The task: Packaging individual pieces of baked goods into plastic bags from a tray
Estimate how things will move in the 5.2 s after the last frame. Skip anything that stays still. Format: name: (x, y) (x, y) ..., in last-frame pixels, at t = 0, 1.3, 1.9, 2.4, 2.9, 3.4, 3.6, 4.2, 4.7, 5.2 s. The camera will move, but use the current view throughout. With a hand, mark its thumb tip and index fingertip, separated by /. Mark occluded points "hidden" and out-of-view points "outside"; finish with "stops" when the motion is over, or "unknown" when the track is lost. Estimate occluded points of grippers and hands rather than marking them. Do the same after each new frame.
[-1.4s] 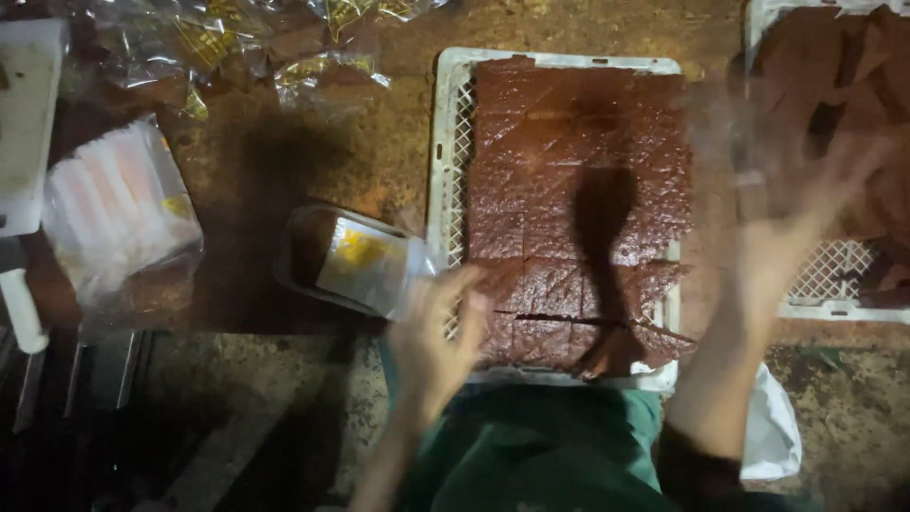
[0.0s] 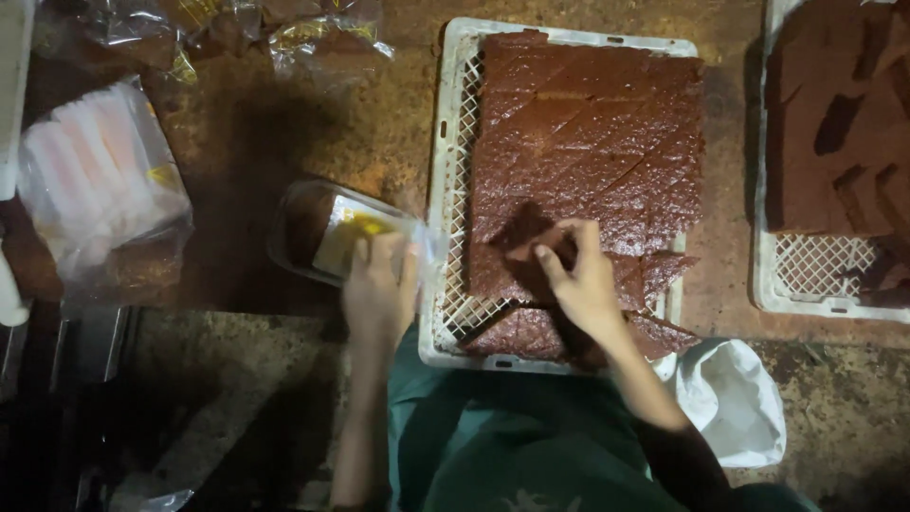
brown cake wedge 1: (537, 245) (481, 222) hidden hidden hidden hidden hidden hidden hidden hidden
brown cake wedge 2: hidden hidden (490, 269) (562, 207) (570, 205) (520, 224) (446, 271) (452, 271) (492, 258) (549, 223)
clear bag with yellow print 1: (373, 242) (466, 241) hidden hidden hidden hidden hidden hidden hidden hidden
left hand: (414, 250)/(397, 242) (506, 302)/(537, 283) (414, 240)/(388, 285) (383, 263)/(390, 258) (394, 287)/(370, 238) (371, 253)/(380, 263) (395, 254)/(391, 252) (451, 267)/(443, 215) (444, 275)/(463, 269) (362, 279)/(382, 266)
right hand: (532, 253)/(552, 229) (494, 232)/(517, 197) (454, 317)/(461, 282) (563, 222)/(599, 214) (583, 212)/(611, 211) (533, 243)/(559, 223) (458, 298)/(475, 266) (463, 305)/(459, 282) (515, 280)/(517, 272) (560, 259)/(563, 248)

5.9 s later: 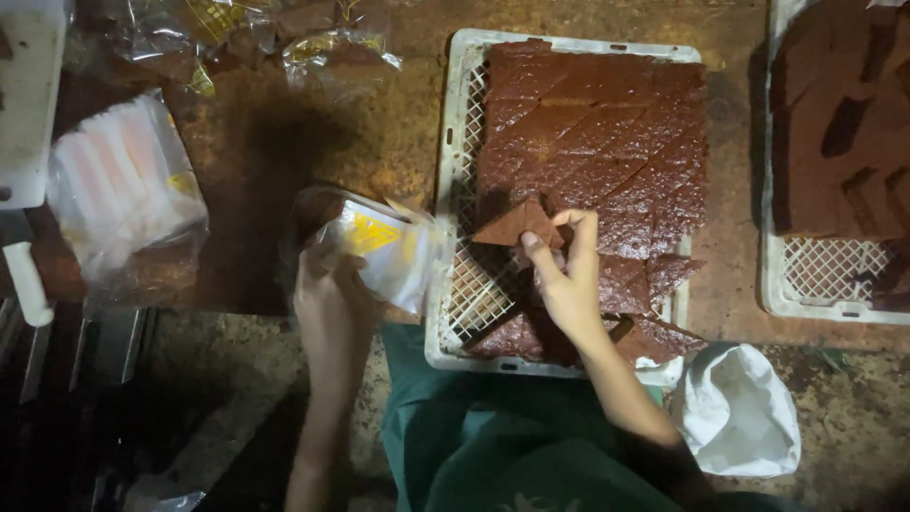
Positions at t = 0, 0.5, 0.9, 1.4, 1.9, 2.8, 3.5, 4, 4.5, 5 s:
brown cake wedge 2: (518, 225) (462, 199) (452, 215) (496, 254) (511, 248) hidden hidden hidden hidden hidden
brown cake wedge 3: hidden hidden hidden hidden hidden (576, 232) (546, 221) (520, 214) (540, 213) (535, 212)
clear bag with yellow print 2: (381, 249) (393, 238) (393, 234) (418, 229) (506, 252) hidden hidden hidden hidden hidden
left hand: (348, 272)/(360, 268) (405, 275)/(414, 267) (419, 265)/(429, 239) (455, 263)/(468, 204) (550, 314)/(584, 280) (389, 259)/(398, 259) (391, 250)/(391, 245) (382, 277)/(386, 273) (425, 259)/(415, 258) (382, 267)/(379, 250)
right hand: (532, 238)/(558, 225) (462, 230)/(461, 212) (450, 246)/(451, 242) (497, 281)/(516, 250) (542, 262)/(540, 235) (559, 251)/(577, 228) (530, 244)/(557, 231) (540, 238)/(559, 217) (560, 231)/(579, 214) (548, 235)/(565, 212)

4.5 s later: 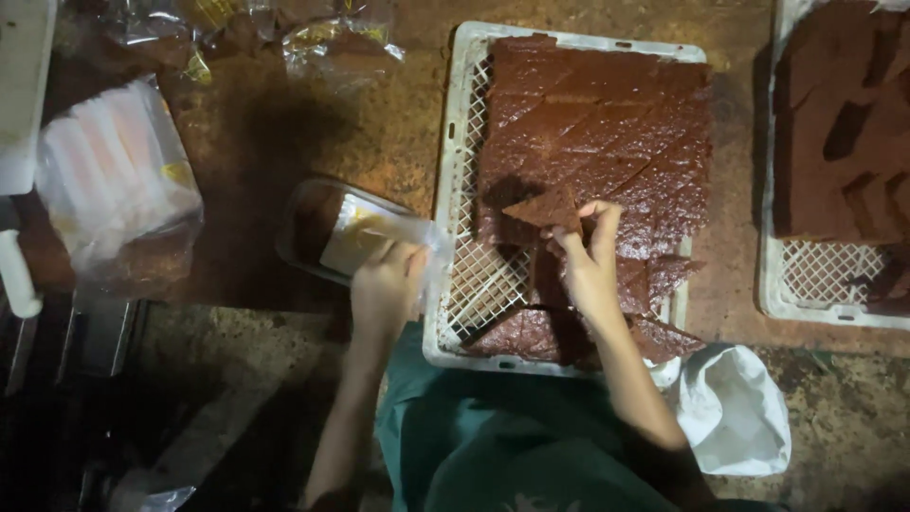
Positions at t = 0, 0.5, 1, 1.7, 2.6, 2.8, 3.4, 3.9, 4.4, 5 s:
brown cake wedge 3: (545, 209) (539, 208) (454, 265) (495, 256) hidden hidden hidden hidden hidden hidden
brown cake wedge 4: (495, 222) (495, 222) (495, 222) (495, 222) (547, 193) (589, 180) (562, 195) (446, 241) (423, 254) (700, 119)
brown cake wedge 5: hidden hidden hidden hidden hidden hidden hidden (533, 211) (533, 211) (552, 201)
clear bag with yellow print 3: (384, 243) (383, 241) (382, 239) (487, 261) hidden hidden hidden hidden hidden hidden
clear bag with yellow print 4: hidden hidden hidden (380, 243) (380, 243) (394, 250) (380, 238) (380, 241) (384, 240) (687, 109)
left hand: (425, 253)/(416, 253) (382, 261)/(379, 244) (386, 275)/(399, 241) (535, 319)/(550, 296) (322, 225)/(282, 200) (406, 226)/(401, 215) (381, 255)/(371, 229) (385, 246)/(360, 221) (425, 257)/(411, 214) (434, 244)/(439, 245)
right hand: (564, 227)/(583, 210) (552, 231)/(570, 208) (467, 291)/(473, 262) (524, 259)/(517, 235) (538, 200)/(560, 182) (578, 187)/(596, 186) (563, 209)/(595, 196) (456, 258)/(469, 229) (426, 279)/(419, 249) (668, 155)/(778, 99)

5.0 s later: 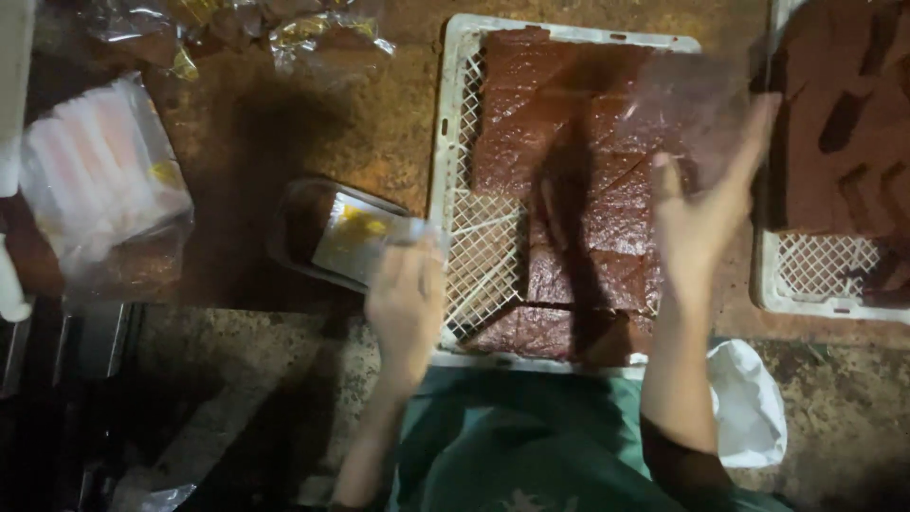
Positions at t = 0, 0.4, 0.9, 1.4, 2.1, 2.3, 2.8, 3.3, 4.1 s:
brown cake wedge 5: (546, 204) (554, 198) (574, 214) (549, 198) (475, 242) (433, 261) (428, 274) (433, 240) hidden
clear bag with yellow print 5: (373, 240) (371, 241) (374, 243) (374, 244) (367, 246) (369, 245) (368, 246) (419, 240) hidden
left hand: (429, 251)/(433, 252) (416, 244)/(383, 280) (376, 242)/(378, 253) (416, 268)/(406, 268) (380, 260)/(390, 250) (395, 265)/(393, 242) (403, 262)/(409, 216) (451, 271)/(477, 241) (431, 253)/(393, 289)
right hand: (662, 156)/(770, 100) (544, 223)/(567, 193) (540, 221)/(569, 202) (567, 204)/(583, 189) (497, 259)/(506, 227) (448, 290)/(460, 264) (449, 295)/(441, 283) (472, 273)/(470, 257) (461, 209)/(478, 181)

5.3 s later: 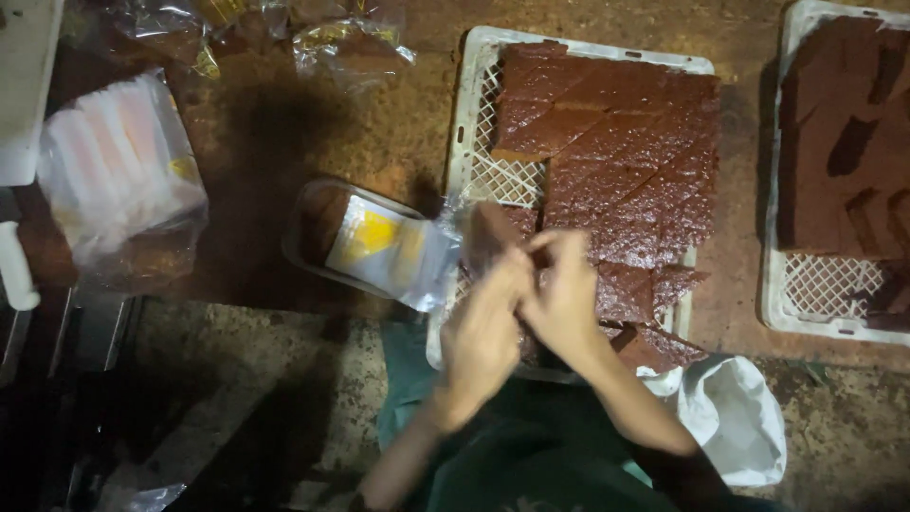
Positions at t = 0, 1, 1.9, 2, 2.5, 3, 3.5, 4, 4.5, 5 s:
brown cake wedge 7: (522, 222) (497, 220) (493, 221) (486, 232) hidden hidden hidden hidden hidden hidden
brown cake wedge 8: (518, 134) (518, 134) (518, 134) (518, 134) (514, 127) (519, 188) (433, 263) (643, 122) hidden hidden
brown cake wedge 9: hidden hidden hidden hidden hidden (528, 165) (528, 165) (528, 165) (529, 166) (551, 206)
clear bag with yellow print 7: (387, 250) (390, 238) (488, 234) (492, 238) hidden hidden hidden hidden hidden hidden
clear bag with yellow print 8: hidden hidden (384, 245) (384, 245) (387, 234) (393, 239) (389, 242) (621, 126) hidden hidden
left hand: (511, 295)/(530, 266) (385, 247)/(385, 252) (525, 309)/(542, 284) (526, 318)/(548, 276) (422, 250)/(413, 256) (394, 257)/(395, 255) (407, 271)/(420, 223) (462, 274)/(464, 280) (436, 246)/(393, 275) (381, 249)/(375, 240)
right hand: (516, 259)/(534, 246) (513, 234)/(527, 212) (522, 230)/(536, 207) (523, 251)/(508, 217) (482, 166)/(497, 136) (514, 207)/(537, 198) (453, 292)/(444, 278) (643, 169)/(721, 93) (514, 186)/(526, 155) (534, 217)/(564, 202)

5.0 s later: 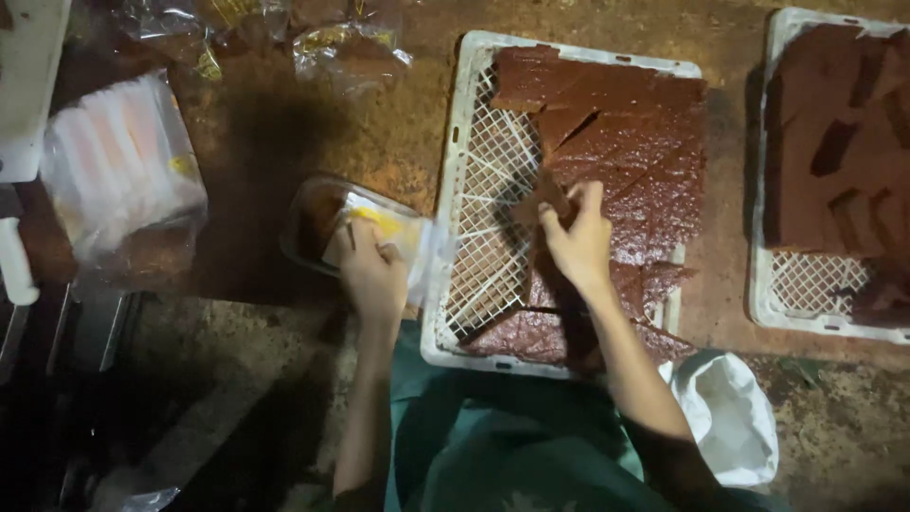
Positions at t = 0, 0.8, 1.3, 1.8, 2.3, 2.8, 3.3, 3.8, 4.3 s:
brown cake wedge 9: (545, 203) (507, 237) (560, 238) (620, 192) hidden hidden hidden hidden hidden
brown cake wedge 10: (518, 87) (518, 87) (518, 87) (518, 87) (523, 78) (500, 213) (449, 240) (482, 219) hidden
clear bag with yellow print 9: (390, 245) (400, 241) (525, 202) (607, 196) hidden hidden hidden hidden hidden
clear bag with yellow print 10: hidden hidden (398, 235) (398, 235) (384, 232) (388, 230) (381, 232) (486, 226) hidden
left hand: (380, 247)/(374, 237) (447, 252)/(457, 224) (530, 267)/(551, 193) (532, 271)/(539, 230) (433, 246)/(407, 273) (407, 248)/(395, 230) (422, 256)/(427, 219) (519, 297)/(551, 258) (427, 242)/(408, 250)
right hand: (528, 215)/(557, 200) (517, 258)/(542, 226) (555, 274)/(558, 244) (637, 213)/(629, 191) (487, 111)/(513, 83) (501, 229)/(516, 232) (463, 266)/(466, 240) (514, 237)/(508, 204) (488, 246)/(506, 197)

